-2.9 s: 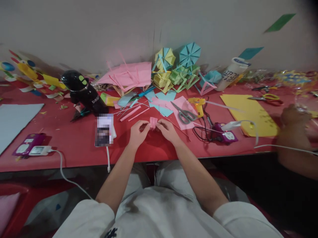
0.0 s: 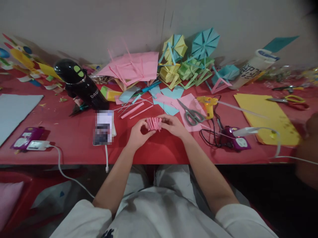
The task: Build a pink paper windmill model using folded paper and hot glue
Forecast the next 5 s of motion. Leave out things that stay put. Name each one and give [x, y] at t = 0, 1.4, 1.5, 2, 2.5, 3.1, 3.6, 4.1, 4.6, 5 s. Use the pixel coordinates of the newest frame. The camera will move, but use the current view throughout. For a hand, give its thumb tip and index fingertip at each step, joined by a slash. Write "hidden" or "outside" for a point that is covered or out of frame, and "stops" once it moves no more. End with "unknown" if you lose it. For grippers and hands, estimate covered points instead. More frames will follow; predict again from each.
pink pleated paper wheel: [153, 124] [151, 128] [151, 128] [151, 128] [151, 128] [155, 128] [155, 127] [151, 127] [154, 126] [152, 117]
left hand: [155, 131]/[147, 129] [159, 134]/[152, 122] [158, 135]/[153, 123] [158, 134]/[154, 124] [159, 134]/[153, 123] [158, 133]/[153, 121] [157, 133]/[152, 121] [157, 133]/[151, 121] [156, 132]/[151, 120] [158, 125]/[154, 111]
right hand: [158, 125]/[156, 120] [157, 127]/[154, 127] [157, 128]/[154, 128] [156, 125]/[155, 127] [156, 124]/[155, 126] [165, 105]/[169, 109] [162, 119]/[163, 119] [157, 126]/[157, 126] [162, 115]/[166, 121] [159, 113]/[159, 117]

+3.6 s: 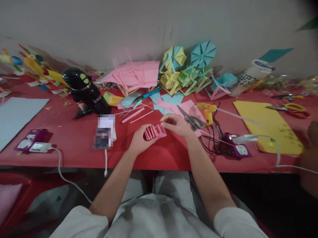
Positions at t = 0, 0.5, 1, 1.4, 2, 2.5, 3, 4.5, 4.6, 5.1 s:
pink pleated paper wheel: [155, 132] [151, 132] [154, 131] [153, 122] [154, 124] [155, 123] stops
left hand: [157, 138]/[152, 126] [157, 138]/[152, 126] [156, 137]/[151, 125] [158, 130]/[155, 117] [159, 131]/[157, 109] [160, 133]/[160, 115] [159, 132]/[159, 115] [156, 125]/[154, 113] [156, 126]/[155, 113] [159, 129]/[157, 114]
right hand: [162, 124]/[162, 124] [157, 131]/[157, 131] [162, 121]/[166, 126] [159, 119]/[159, 122] [155, 126]/[154, 119] [157, 125]/[155, 120] [157, 127]/[155, 120] [162, 119]/[161, 115] [161, 118]/[160, 117] [159, 122]/[159, 117]

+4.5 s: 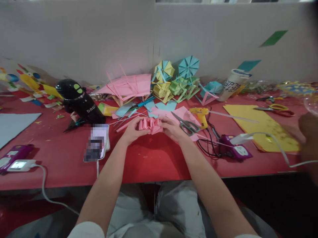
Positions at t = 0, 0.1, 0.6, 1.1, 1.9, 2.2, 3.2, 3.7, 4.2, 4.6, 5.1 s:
left hand: [151, 131]/[149, 119] [152, 132]/[150, 119] [155, 135]/[152, 120] [154, 134]/[152, 122] [153, 133]/[151, 122] [154, 134]/[152, 123] [154, 136]/[154, 123] stops
right hand: [157, 124]/[156, 121] [156, 123]/[155, 122] [154, 127]/[155, 123] [154, 128]/[155, 123] [158, 128]/[155, 120] [157, 128]/[154, 125] [159, 127]/[156, 130] [155, 125]/[157, 130] [166, 113]/[167, 123] [166, 113]/[167, 121] [157, 127]/[161, 129]

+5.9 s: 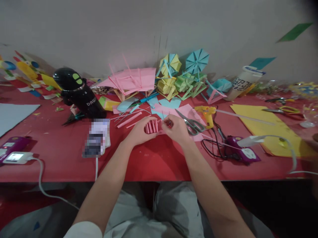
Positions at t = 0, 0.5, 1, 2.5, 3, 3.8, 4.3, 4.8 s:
pink pleated paper wheel: [154, 126] [156, 127] [155, 125] [154, 123] [155, 125] [160, 122] [158, 120] [155, 124]
left hand: [157, 133]/[157, 121] [158, 133]/[157, 121] [157, 130]/[155, 118] [159, 129]/[156, 116] [162, 133]/[159, 115] [162, 134]/[153, 109] [156, 127]/[155, 121] [156, 125]/[153, 120]
right hand: [164, 124]/[164, 125] [169, 116]/[170, 121] [170, 113]/[171, 119] [163, 117]/[164, 119] [157, 121]/[158, 120] [159, 123]/[159, 118] [157, 125]/[157, 115] [157, 125]/[159, 121]

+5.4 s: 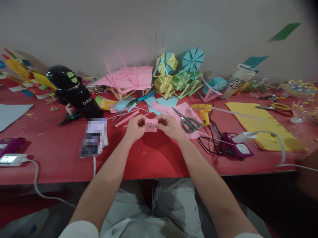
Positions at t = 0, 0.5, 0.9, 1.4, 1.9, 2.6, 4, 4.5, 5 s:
pink pleated paper wheel: [151, 124] [151, 124] [152, 123] [153, 119] [152, 118] [149, 114] [157, 112] [153, 111] [152, 112]
left hand: [155, 124]/[149, 123] [155, 125]/[150, 125] [155, 123]/[151, 121] [155, 125]/[150, 112] [148, 114]/[149, 114] [140, 110]/[144, 111] [147, 117]/[146, 119] [151, 120]/[152, 122] [151, 123]/[154, 125]
right hand: [152, 125]/[153, 123] [152, 126]/[154, 125] [153, 123]/[153, 121] [155, 123]/[154, 114] [156, 119]/[155, 113] [158, 117]/[158, 111] [165, 115]/[165, 116] [155, 118]/[154, 119] [154, 122]/[150, 121]

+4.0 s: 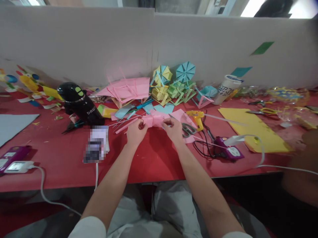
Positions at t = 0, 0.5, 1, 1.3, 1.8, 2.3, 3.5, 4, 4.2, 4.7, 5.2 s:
yellow hot glue gun: [197, 116] [197, 116] [197, 116] [197, 116] [197, 116] [197, 116] [196, 115] [187, 115] [183, 115] [166, 127] [161, 127]
left hand: [146, 124]/[145, 126] [150, 127]/[150, 129] [150, 129]/[152, 131] [148, 131]/[150, 132] [144, 127]/[146, 124] [145, 127]/[147, 125] [149, 128]/[145, 124] [150, 129]/[145, 123] [149, 128]/[146, 121] stops
right hand: [162, 122]/[163, 123] [153, 125]/[153, 126] [152, 128]/[149, 128] [151, 129]/[148, 129] [164, 118]/[165, 117] [161, 119]/[161, 116] [185, 120]/[188, 117] unknown

